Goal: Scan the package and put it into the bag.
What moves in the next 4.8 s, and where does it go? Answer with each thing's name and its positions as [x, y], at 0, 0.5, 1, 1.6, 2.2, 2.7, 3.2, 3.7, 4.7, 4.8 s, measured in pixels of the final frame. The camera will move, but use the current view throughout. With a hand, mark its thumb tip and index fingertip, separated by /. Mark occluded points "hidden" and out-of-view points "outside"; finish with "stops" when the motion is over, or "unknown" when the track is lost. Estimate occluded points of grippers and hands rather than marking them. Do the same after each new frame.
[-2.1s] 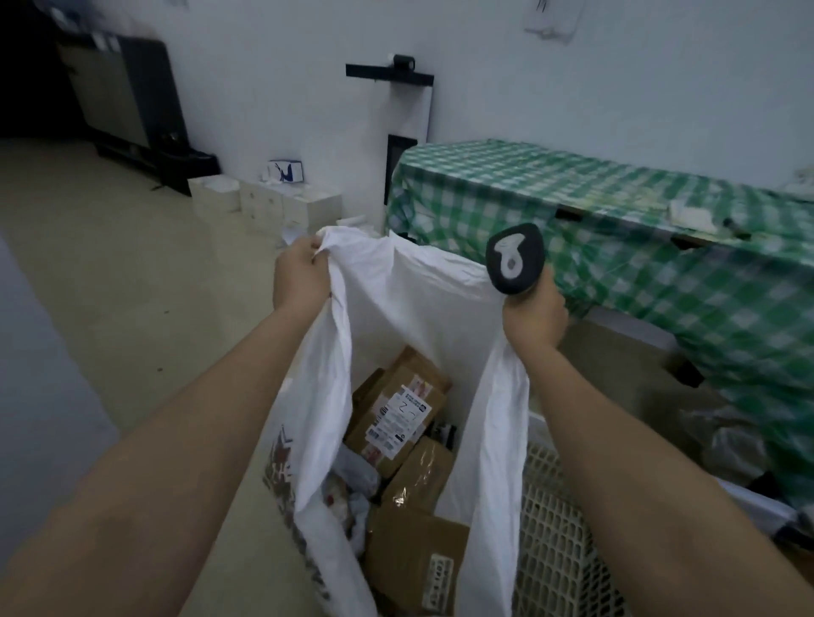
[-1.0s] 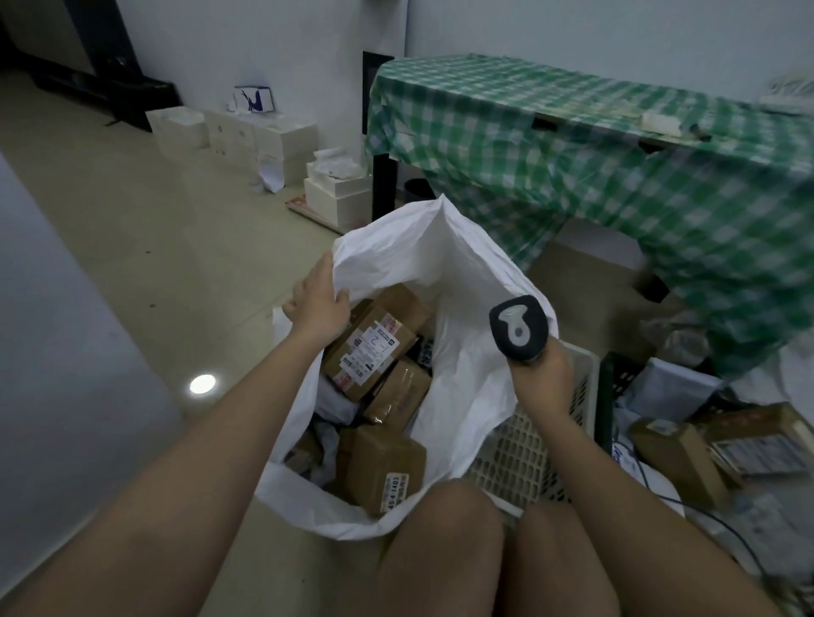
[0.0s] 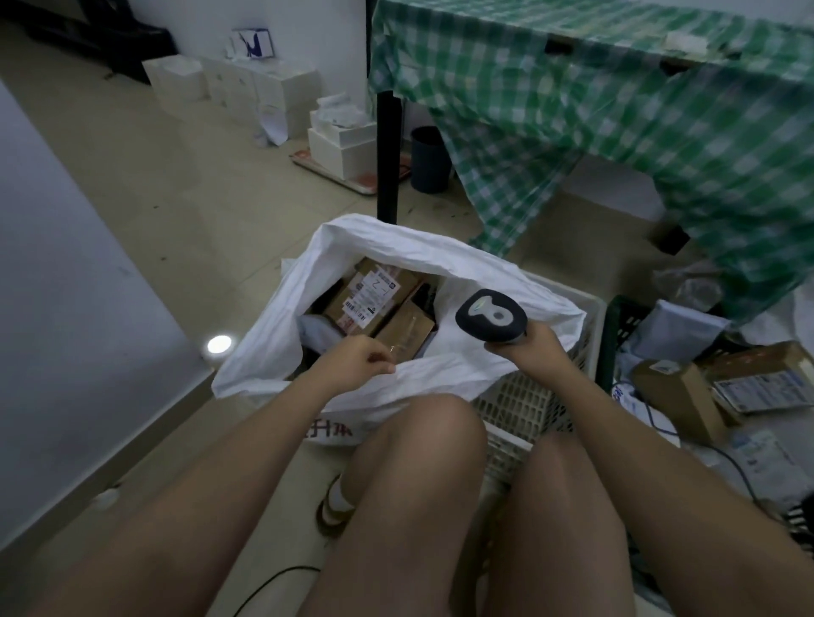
white woven sack with red print: [394, 331] [392, 318] [378, 247] [409, 276] [397, 282] [397, 315] stops
handheld barcode scanner: [491, 315] [480, 307] [479, 125] [568, 233] [645, 270] [783, 384] [768, 413] [729, 413] outside outside
flat white mailer with blue lettering: [646, 417] [646, 417] [646, 417] [646, 417] [646, 417] [646, 417] [646, 417] [640, 429] [630, 351] [623, 347]
left hand: [394, 367]/[393, 365] [396, 322]/[393, 328] [392, 167]/[387, 178] [493, 262]/[475, 269] [520, 304]/[508, 310] [632, 347]/[634, 342] [664, 446]/[661, 428] [625, 459]/[632, 434] [622, 311]/[615, 316] [613, 300]/[608, 305]
right hand: [488, 345]/[493, 322] [474, 341]/[483, 310] [468, 169]/[486, 133] [549, 260]/[572, 239] [620, 302]/[631, 293] [750, 406]/[771, 408] [742, 424]/[749, 431] [709, 423]/[712, 428] outside [797, 336]/[804, 336]

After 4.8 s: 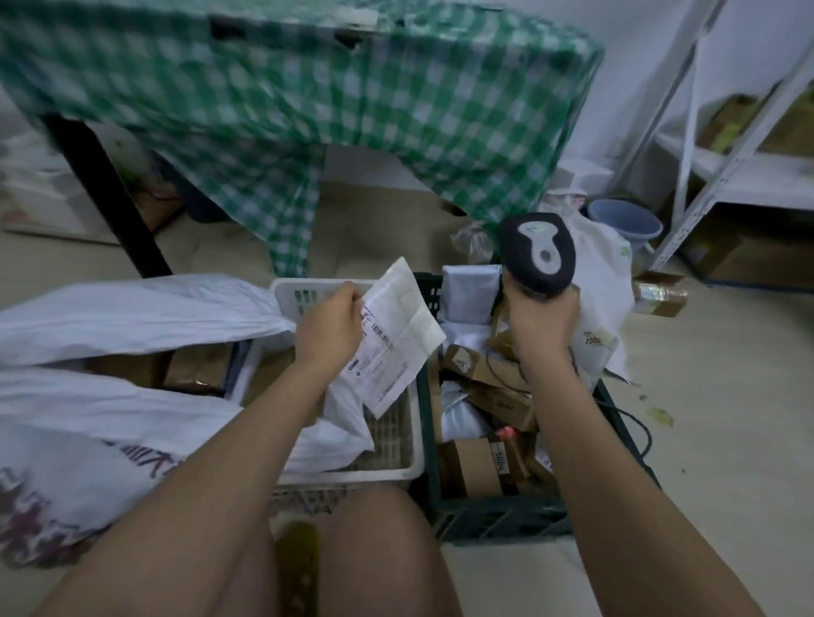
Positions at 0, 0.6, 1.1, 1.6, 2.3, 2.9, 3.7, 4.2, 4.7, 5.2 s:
white woven sack with red print: [146, 407] [146, 407] [146, 407] [146, 407] [146, 407] [146, 407] [138, 388] [144, 410] [49, 347] [104, 413]
handheld barcode scanner: [537, 253] [392, 299] [382, 299] [325, 343] [354, 310] [302, 297] [249, 186] [219, 214] [152, 96] [225, 202]
flat white mailer with blue lettering: [390, 337] [317, 372] [297, 354] [292, 337] [274, 340] [197, 330] [173, 356] [108, 371] stops
left hand: [358, 294]/[360, 299] [272, 335]/[273, 336] [260, 361]/[260, 350] [262, 350]/[259, 337] [231, 350]/[232, 339] [120, 324]/[129, 313] [118, 345]/[125, 329] [97, 414]/[5, 436] outside outside
right hand: [507, 273]/[514, 271] [365, 330]/[377, 322] [355, 316]/[365, 322] [323, 377]/[341, 386] [331, 328]/[349, 317] [294, 327]/[303, 327] [244, 222]/[251, 220] [209, 255]/[222, 247] [163, 158]/[165, 153] [199, 246]/[240, 232]

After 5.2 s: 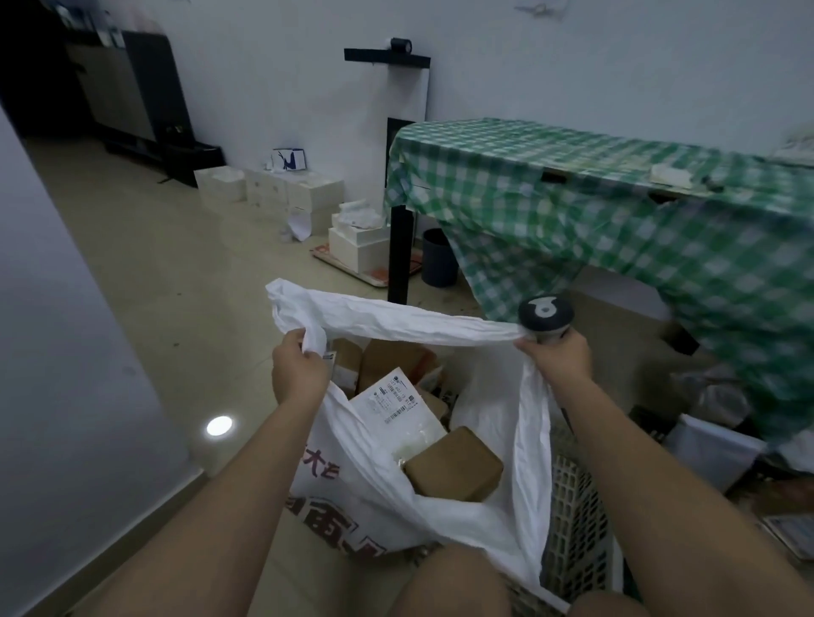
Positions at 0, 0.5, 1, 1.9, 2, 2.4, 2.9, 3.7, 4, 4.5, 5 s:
white woven sack with red print: [413, 433] [436, 411] [474, 298] [448, 392] [445, 397] [442, 398] [366, 389] stops
handheld barcode scanner: [546, 314] [565, 291] [575, 169] [584, 292] [582, 289] [627, 322] outside [813, 554] outside [766, 545] [720, 541]
long cardboard box with white label: [717, 557] [717, 557] [717, 557] [717, 557] [717, 557] [717, 557] [717, 557] [729, 565] [735, 545] [658, 519] [636, 517]
left hand: [302, 355]/[305, 332] [338, 333]/[340, 308] [405, 192]/[415, 171] [355, 311]/[346, 291] [352, 314]/[338, 295] [413, 315]/[409, 287] [716, 456]/[729, 444] [699, 561]/[719, 533] [708, 549]/[715, 516] [611, 550]/[635, 528] [623, 524]/[599, 467]
right hand: [517, 341]/[542, 337] [549, 320]/[554, 319] [556, 202]/[559, 201] [560, 316]/[575, 312] [555, 312]/[574, 310] [601, 342]/[619, 340] outside [781, 563]/[797, 566] [795, 571]/outside [726, 536]/[741, 542] [692, 542]/[708, 545]

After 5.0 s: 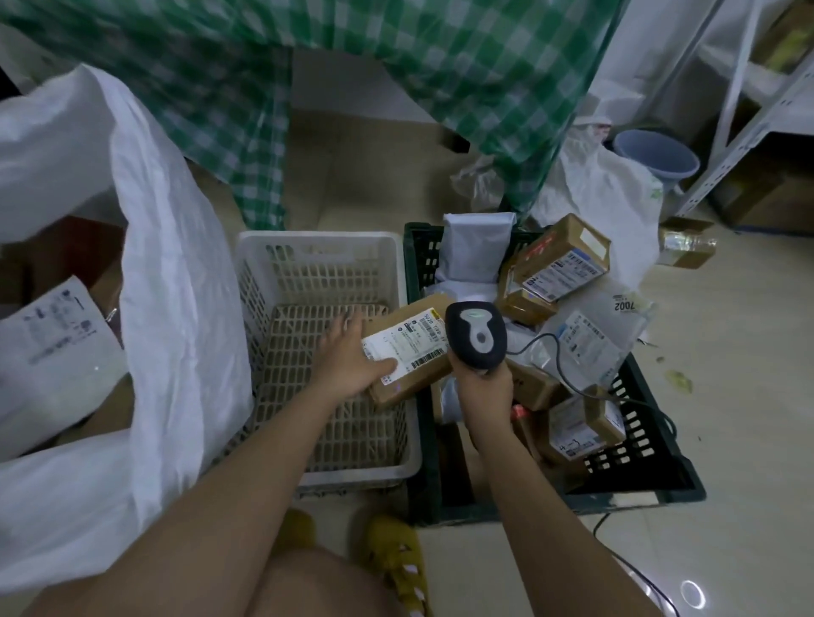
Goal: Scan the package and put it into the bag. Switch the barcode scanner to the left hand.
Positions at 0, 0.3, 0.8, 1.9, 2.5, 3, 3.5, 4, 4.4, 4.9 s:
handheld barcode scanner: [476, 335] [466, 335] [498, 293] [110, 397] [83, 352] [98, 214] [376, 269] [482, 333] [475, 322] [487, 329]
long cardboard box with white label: [407, 349] [410, 373] [422, 322] [134, 213] [108, 204] outside [74, 344] stops
small cardboard box with several labels: [582, 426] [582, 426] [582, 426] [582, 426] [582, 426] [582, 426] [582, 426] [582, 426] [582, 426] [565, 444]
left hand: [395, 365]/[364, 314] [417, 365]/[396, 363] [400, 327]/[374, 306] outside outside outside [29, 230]/[33, 183] [482, 402]/[475, 373] [469, 365]/[463, 344] [479, 376]/[473, 352]
right hand: [453, 350]/[469, 343] [439, 356]/[452, 350] [465, 309]/[487, 297] [113, 550]/[163, 590] [90, 497]/[125, 533] [98, 308]/[102, 317] [335, 322]/[364, 289] [478, 408]/[452, 361] [594, 390]/[582, 383] [580, 415]/[611, 421]

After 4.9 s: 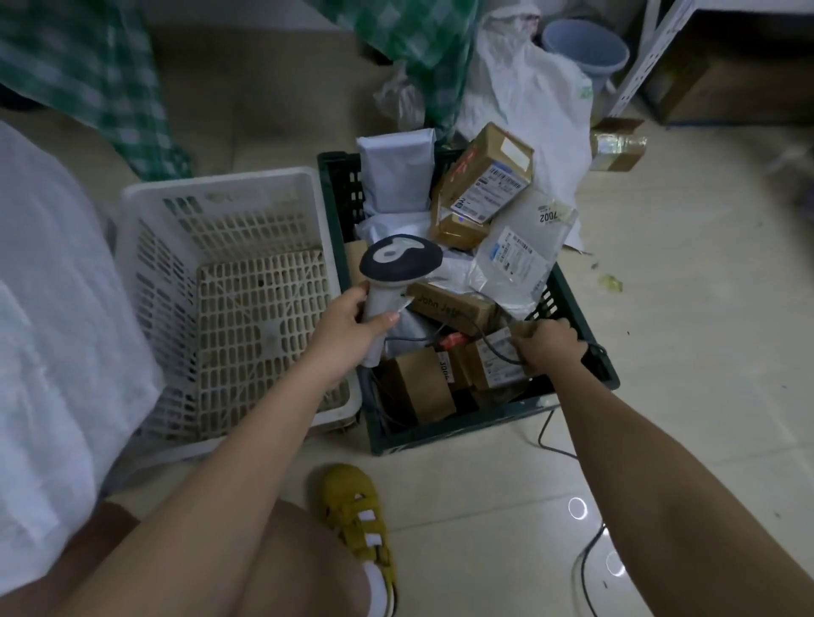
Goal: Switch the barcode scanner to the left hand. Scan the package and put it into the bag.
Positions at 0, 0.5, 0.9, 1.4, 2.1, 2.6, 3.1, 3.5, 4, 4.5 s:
handheld barcode scanner: [401, 260] [360, 244] [254, 183] [30, 177] [146, 199] [199, 226] [142, 214] hidden hidden outside
small cardboard box with several labels: [499, 359] [516, 272] [469, 249] [280, 241] [318, 99] [325, 107] [312, 91] outside outside outside
left hand: [397, 309]/[390, 286] [361, 304]/[349, 272] [268, 291]/[251, 233] [92, 295]/[85, 233] [194, 275]/[165, 231] [228, 304]/[200, 252] [191, 304]/[161, 239] unknown
right hand: [510, 330]/[540, 330] [514, 274]/[548, 239] [480, 251]/[535, 230] [377, 254]/[393, 231] [390, 88]/[421, 80] [381, 101]/[418, 85] [379, 87]/[411, 65] outside outside outside

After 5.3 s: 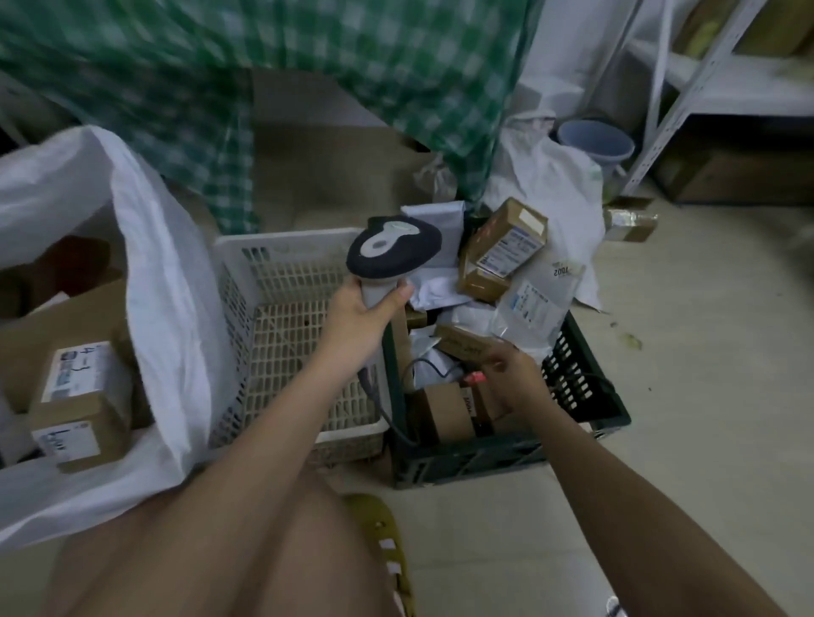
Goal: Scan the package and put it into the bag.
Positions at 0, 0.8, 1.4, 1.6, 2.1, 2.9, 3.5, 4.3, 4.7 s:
handheld barcode scanner: [393, 248] [345, 272] [356, 284] [349, 287] [349, 284] [366, 307] [359, 302] outside outside
flat cardboard box with blue-marked barcode sticker: hidden hidden [424, 341] [426, 340] [438, 286] [422, 283] [424, 281] [154, 175] outside
left hand: [406, 283]/[398, 271] [357, 294]/[348, 281] [364, 307]/[358, 295] [360, 311]/[355, 301] [363, 310]/[356, 291] [373, 340]/[367, 318] [369, 334]/[362, 313] outside outside
right hand: [486, 367]/[481, 362] [401, 353]/[400, 351] [417, 355]/[429, 343] [431, 336]/[446, 326] [465, 304]/[476, 294] [455, 284]/[466, 261] [458, 282]/[470, 258] [220, 165]/[240, 113] [26, 231]/outside

